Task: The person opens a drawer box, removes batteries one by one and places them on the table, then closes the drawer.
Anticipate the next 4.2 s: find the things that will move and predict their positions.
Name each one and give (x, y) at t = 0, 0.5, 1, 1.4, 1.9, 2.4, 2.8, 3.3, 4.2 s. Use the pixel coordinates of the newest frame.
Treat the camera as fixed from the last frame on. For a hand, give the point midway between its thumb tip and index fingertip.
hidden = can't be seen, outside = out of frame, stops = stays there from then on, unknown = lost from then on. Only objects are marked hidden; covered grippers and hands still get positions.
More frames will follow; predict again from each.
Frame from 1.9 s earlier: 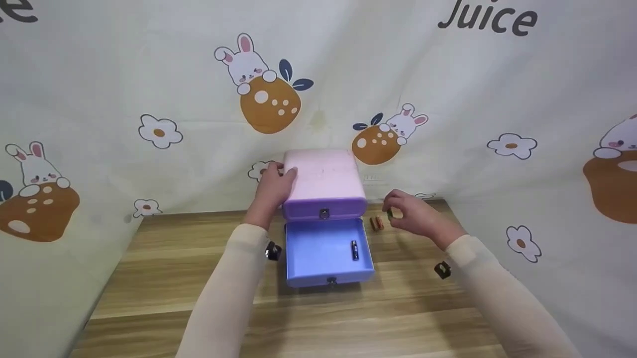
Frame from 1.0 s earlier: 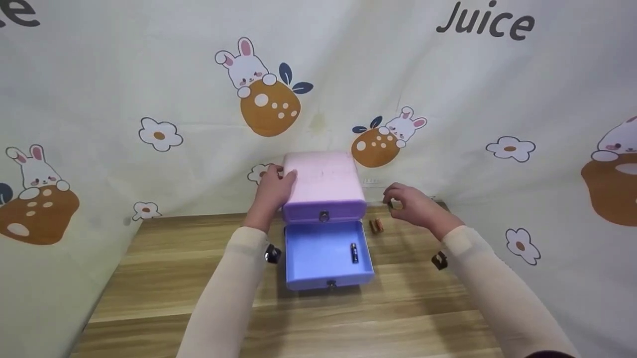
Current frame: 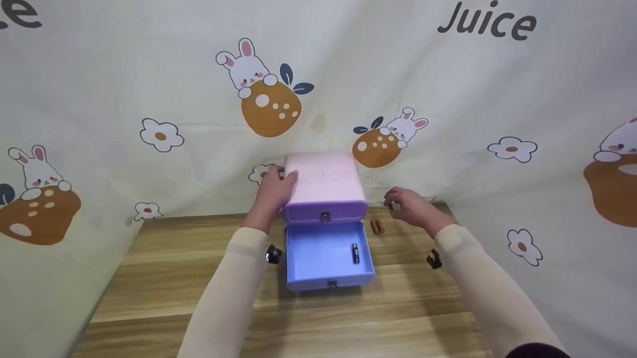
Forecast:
green and gold battery: (390, 207) (390, 210) (387, 216) (387, 220) (386, 222) stops
right hand: (384, 213) (383, 217) (382, 222) (382, 225) (382, 227) (382, 228) (382, 229) (381, 230) (384, 225)

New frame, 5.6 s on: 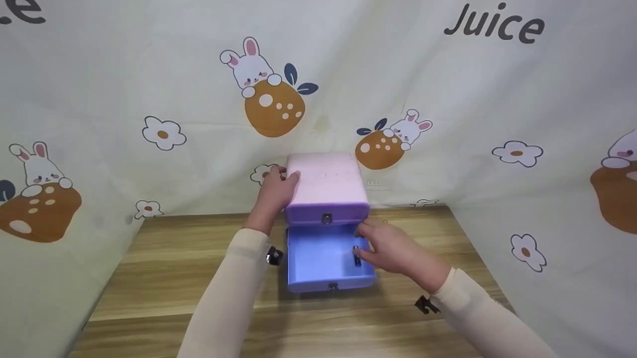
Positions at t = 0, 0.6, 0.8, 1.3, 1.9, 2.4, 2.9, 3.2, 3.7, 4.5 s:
black battery: (356, 257) (357, 259) (356, 260) (357, 262) (356, 262) (355, 261) (356, 255) (358, 253) (366, 250) (377, 239)
right hand: (350, 249) (350, 264) (348, 263) (346, 263) (348, 266) (350, 267) (351, 263) (355, 262) (362, 259) (374, 247)

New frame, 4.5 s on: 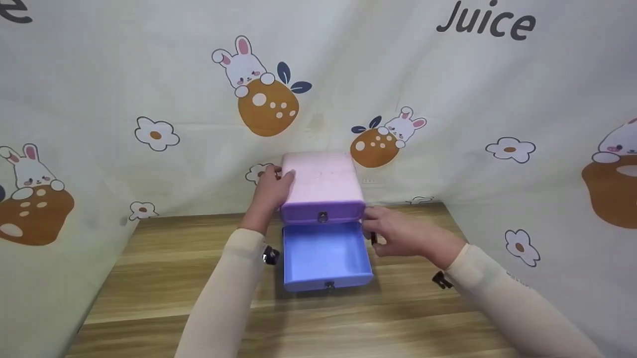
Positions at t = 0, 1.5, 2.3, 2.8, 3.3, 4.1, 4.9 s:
black battery: (373, 237) (386, 214) (392, 205) (394, 202) (394, 202) (393, 205) (391, 213)
right hand: (370, 245) (383, 223) (388, 215) (389, 211) (390, 211) (388, 213) (385, 222)

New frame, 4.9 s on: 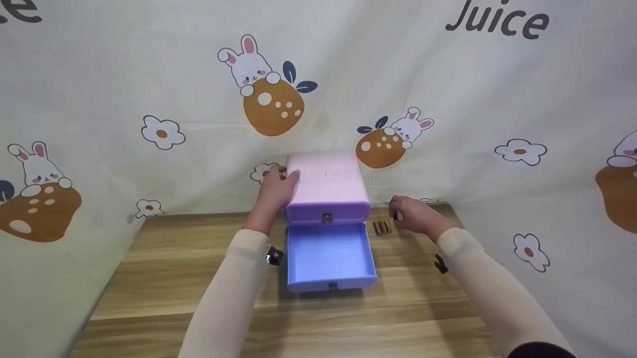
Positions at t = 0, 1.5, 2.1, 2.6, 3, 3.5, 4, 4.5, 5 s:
right hand: (390, 223) (391, 230) (390, 230) (388, 230) (389, 230) (388, 228) (380, 230) (346, 292) (335, 306)

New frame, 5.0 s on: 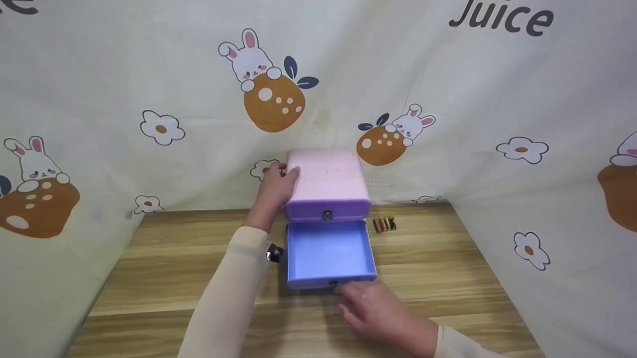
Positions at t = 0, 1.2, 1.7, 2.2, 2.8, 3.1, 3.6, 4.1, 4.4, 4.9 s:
right hand: (335, 303) (335, 299) (333, 301) (331, 298) (330, 293) (328, 291) (326, 286) (324, 281) (324, 277) (324, 274)

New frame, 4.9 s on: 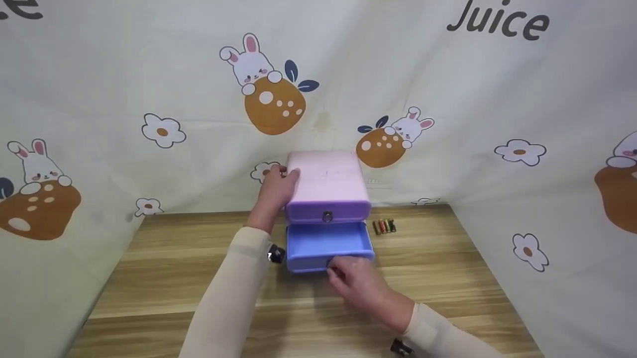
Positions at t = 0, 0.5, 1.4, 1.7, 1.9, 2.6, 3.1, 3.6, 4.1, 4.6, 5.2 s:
blue plastic drawer: (329, 246) (328, 243) (328, 240) (327, 239) (327, 237) (327, 236) (327, 234) stops
right hand: (325, 276) (324, 272) (323, 264) (322, 261) (321, 259) (319, 256) (319, 253) (318, 250) (318, 248) (320, 249) (325, 247)

